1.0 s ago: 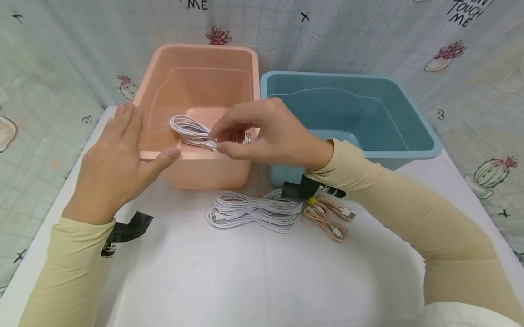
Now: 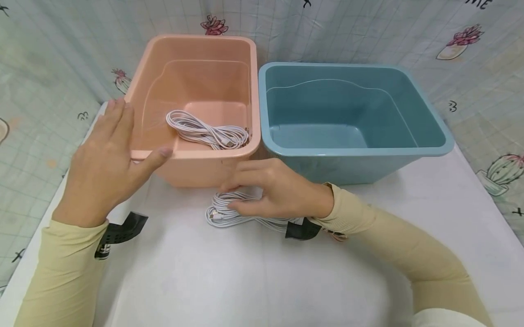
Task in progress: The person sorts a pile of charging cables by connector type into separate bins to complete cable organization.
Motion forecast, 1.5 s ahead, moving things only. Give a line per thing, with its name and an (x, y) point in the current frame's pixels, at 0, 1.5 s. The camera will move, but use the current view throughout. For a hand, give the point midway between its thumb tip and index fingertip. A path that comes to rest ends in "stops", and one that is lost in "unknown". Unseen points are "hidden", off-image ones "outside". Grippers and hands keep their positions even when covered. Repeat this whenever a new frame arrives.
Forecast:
right hand: (223, 202) (235, 214)

